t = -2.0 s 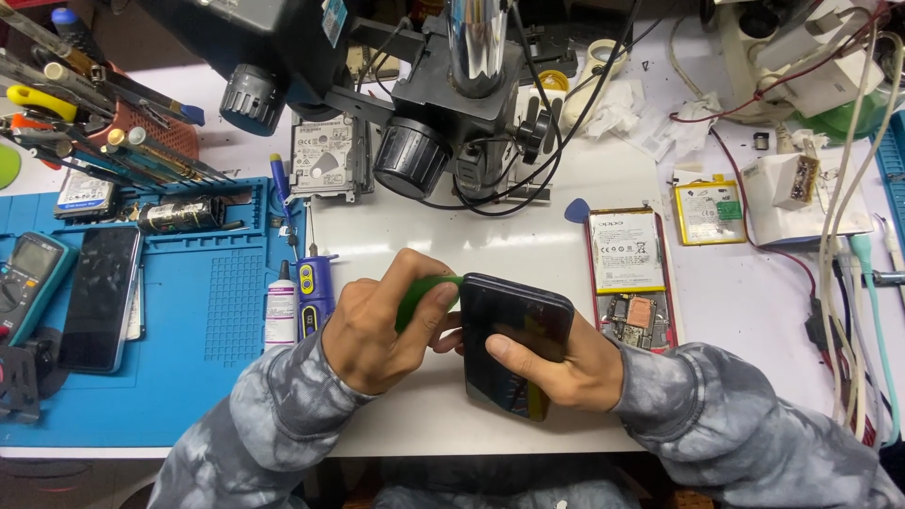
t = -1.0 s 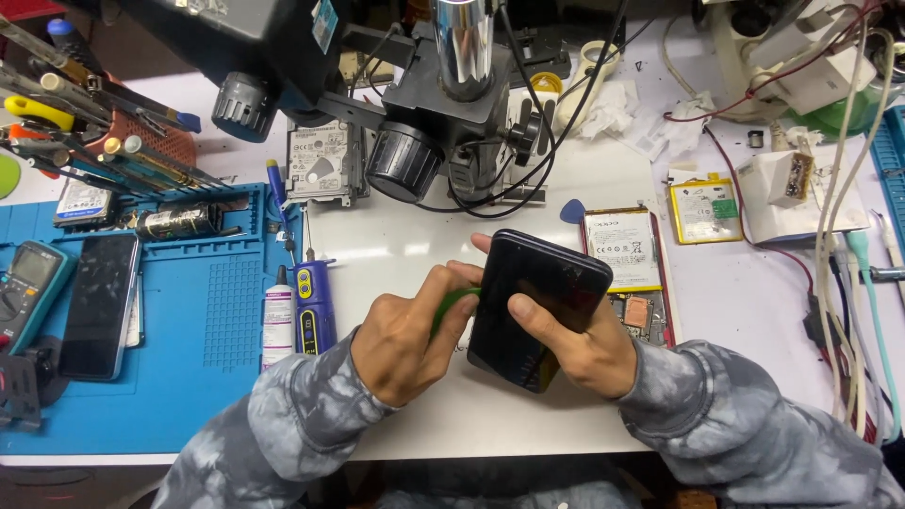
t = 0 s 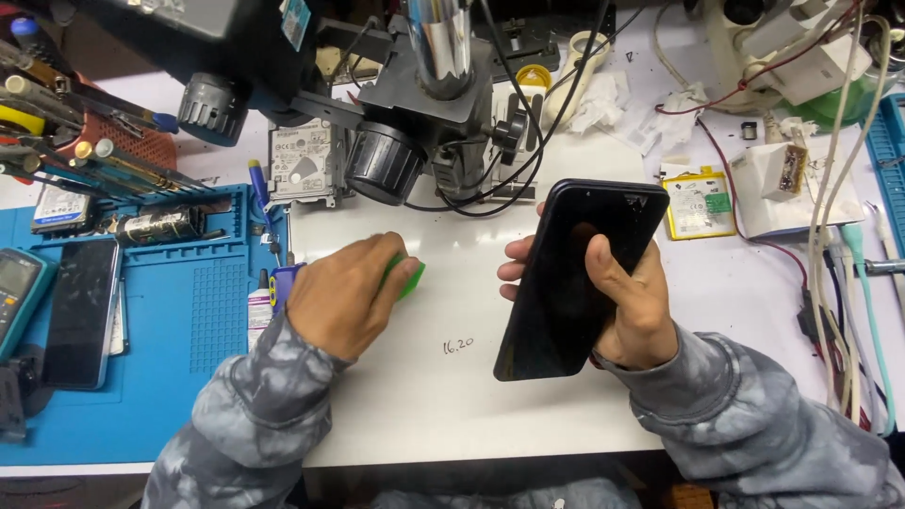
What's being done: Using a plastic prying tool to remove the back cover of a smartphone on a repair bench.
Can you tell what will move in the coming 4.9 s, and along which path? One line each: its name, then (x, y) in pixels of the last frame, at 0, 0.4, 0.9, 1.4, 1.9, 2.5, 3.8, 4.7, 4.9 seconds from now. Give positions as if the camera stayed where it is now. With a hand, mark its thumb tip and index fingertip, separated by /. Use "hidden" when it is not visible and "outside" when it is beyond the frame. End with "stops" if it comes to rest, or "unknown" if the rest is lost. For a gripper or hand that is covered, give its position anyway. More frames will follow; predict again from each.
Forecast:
black smartphone body: (577, 280) (567, 285) (559, 289) (474, 296) (491, 344) (498, 308) (484, 290) (478, 304) (494, 297)
black phone back cover: hidden hidden hidden (474, 292) (494, 341) (498, 308) (487, 287) (476, 301) (491, 297)
green plastic prying pick: (406, 276) (394, 280) (372, 291) (372, 291) (372, 291) (395, 278) (430, 335) (423, 330) (426, 342)
left hand: (411, 262)/(393, 271) (406, 268)/(385, 243) (479, 364)/(485, 326) (367, 293)/(393, 272) (387, 288)/(402, 276) (411, 286)/(393, 274) (457, 311)/(452, 336) (447, 303)/(449, 322) (457, 320)/(455, 333)
right hand: (594, 239)/(543, 213) (592, 242)/(544, 220) (607, 288)/(564, 248) (541, 328)/(466, 270) (500, 395)/(435, 301) (489, 371)/(459, 249) (457, 363)/(489, 215) (458, 361)/(472, 235) (471, 358)/(481, 227)

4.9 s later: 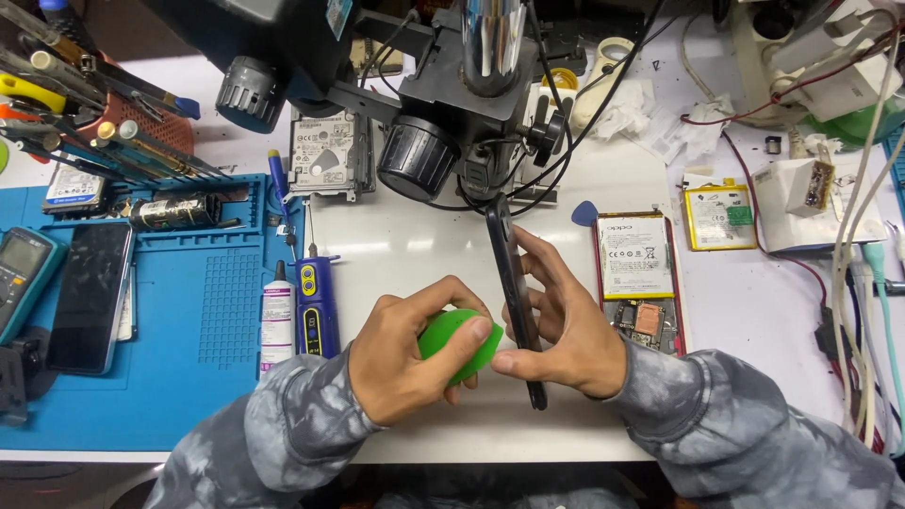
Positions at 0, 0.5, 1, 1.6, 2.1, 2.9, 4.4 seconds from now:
black smartphone body: (518, 301) (518, 297) (529, 289) (536, 286) (524, 298) (518, 308) (538, 296)
black phone back cover: (515, 301) (511, 298) (521, 289) (527, 286) (513, 298) (500, 308) (530, 296)
green plastic prying pick: (460, 344) (465, 344) (462, 340) (472, 342) (466, 340) (456, 341) (471, 359)
left hand: (486, 322)/(481, 335) (492, 327)/(482, 336) (485, 330)/(480, 324) (485, 333)/(483, 328) (484, 329)/(482, 324) (476, 325)/(471, 324) (492, 354)/(487, 355)
right hand: (494, 361)/(505, 230) (485, 366)/(515, 239) (528, 308)/(530, 261) (524, 309)/(539, 258) (513, 318)/(516, 263) (503, 329)/(508, 271) (536, 309)/(538, 275)

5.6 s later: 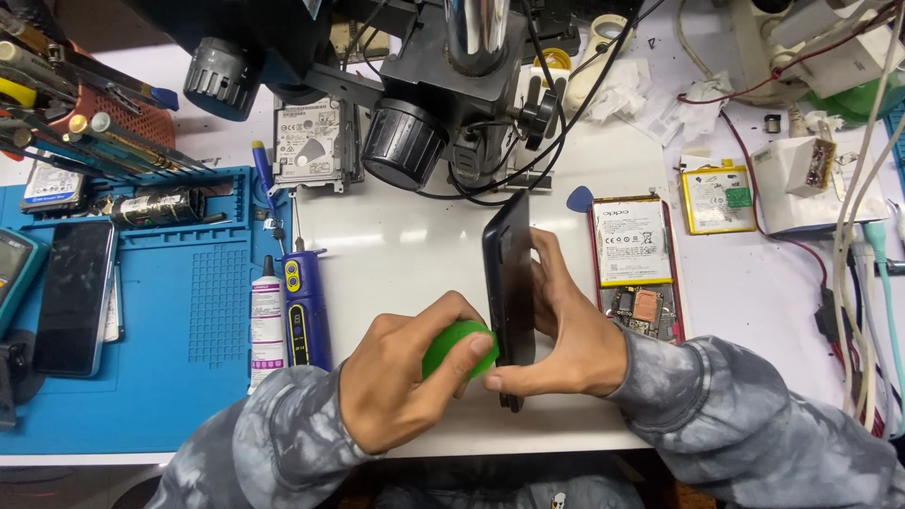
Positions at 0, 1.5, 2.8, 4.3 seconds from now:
black smartphone body: (512, 298) (530, 346) (556, 362) (545, 359)
black phone back cover: (496, 298) (534, 343) (562, 357) (557, 348)
green plastic prying pick: (460, 349) (404, 272) (463, 327) (447, 304)
left hand: (484, 338)/(474, 349) (423, 270)/(416, 265) (470, 317)/(457, 330) (460, 307)/(451, 308)
right hand: (485, 378)/(497, 242) (494, 340)/(449, 297) (503, 350)/(453, 348) (499, 352)/(478, 366)

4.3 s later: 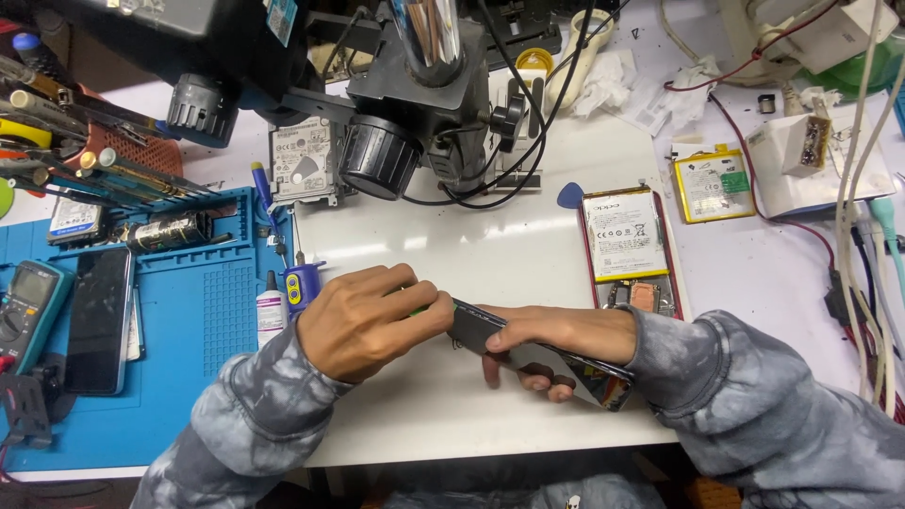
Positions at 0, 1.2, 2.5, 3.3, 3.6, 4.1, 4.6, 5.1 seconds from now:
black smartphone body: (537, 356) (524, 313) (443, 309) (420, 299) (420, 301) (427, 306) stops
black phone back cover: (549, 345) (536, 303) (536, 278) (547, 275) stops
green plastic prying pick: (421, 307) (351, 264) (361, 258) stops
red opened Oppo phone: (629, 259) (629, 259) (629, 259) (629, 259) (629, 259) (628, 272) (632, 272) (638, 243)
left hand: (449, 309)/(442, 310) (356, 251)/(356, 224) (423, 278)/(413, 216) (407, 261)/(402, 205) (409, 264)/(403, 202) (413, 266)/(406, 222) stops
right hand: (488, 352)/(473, 366) (490, 315)/(472, 242) (495, 263)/(478, 246) (575, 225)/(586, 240) (576, 231)/(592, 255) (585, 319)/(664, 228) (607, 320)/(680, 228) (617, 329)/(693, 244)

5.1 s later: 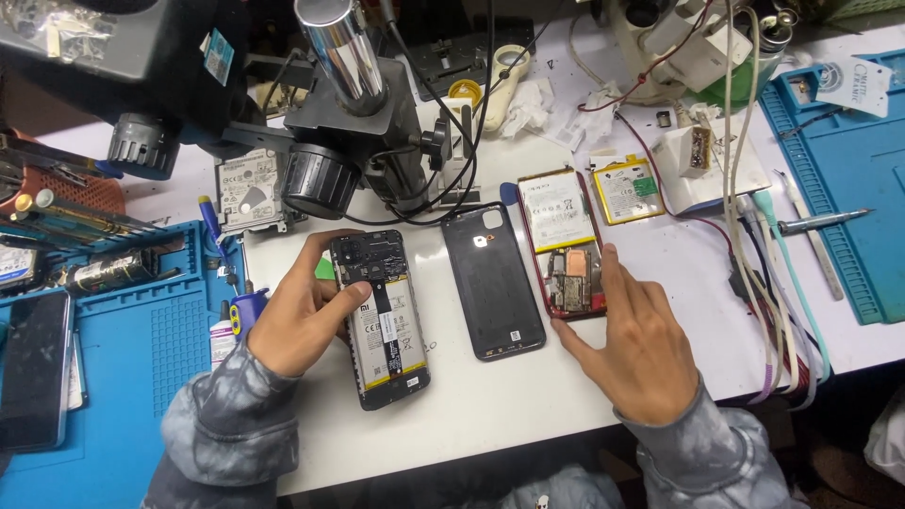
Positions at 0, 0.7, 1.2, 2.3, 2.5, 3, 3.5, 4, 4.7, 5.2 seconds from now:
black smartphone body: (380, 320) (382, 319) (358, 303) (360, 303) (360, 303) (361, 300) (421, 313) (458, 314) stops
black phone back cover: (492, 281) (492, 281) (487, 277) (542, 247) (545, 184) (542, 164) stops
red opened Oppo phone: (564, 245) (542, 170) (537, 165) (537, 165) hidden hidden hidden hidden hidden hidden
blue and yellow electric rotary tool: (247, 315) (247, 315) hidden hidden hidden hidden hidden (251, 355) (211, 401) (170, 302)
left hand: (364, 284)/(356, 242) (365, 289)/(359, 235) (333, 272)/(323, 222) (336, 272)/(321, 227) (338, 274)/(325, 224) (333, 273)/(322, 219) (314, 265)/(331, 225) (274, 364)/(235, 319) (202, 419)/(143, 340) (173, 317)/(110, 277)
right hand: (557, 325)/(611, 242) (536, 243)/(578, 170) (470, 369)/(443, 327) (580, 349)/(540, 339) (577, 266)/(548, 259) (470, 276)/(471, 249) (433, 330)/(421, 293) (470, 348)/(450, 285) (473, 343)/(455, 285) (468, 343)/(450, 294)

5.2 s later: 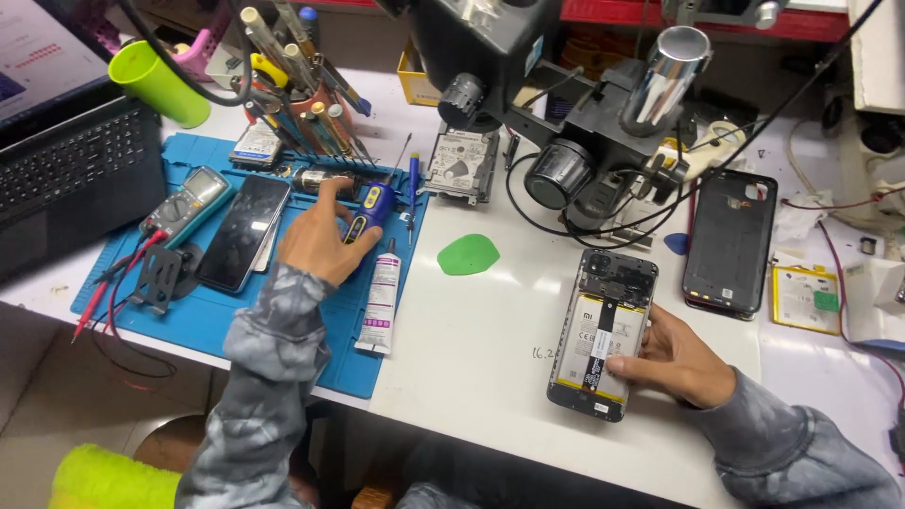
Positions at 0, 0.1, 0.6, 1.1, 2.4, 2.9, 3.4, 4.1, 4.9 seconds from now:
black smartphone body: (602, 334) (597, 335) (593, 336) (592, 338) (592, 333) (606, 340) (589, 342) (582, 337) (578, 342)
white and purple glue tube: (379, 301) (379, 301) (365, 275) (309, 229) (316, 240) stops
left hand: (374, 235)/(348, 186) (372, 233)/(350, 202) (382, 287)/(360, 252) (322, 230)/(305, 206) unknown
right hand: (607, 366)/(599, 317) (603, 367)/(594, 319) (605, 368)/(591, 315) (605, 372)/(591, 317) (604, 372)/(593, 319) (619, 359)/(603, 316) (599, 372)/(586, 302) (596, 365)/(596, 304) (614, 351)/(607, 327)

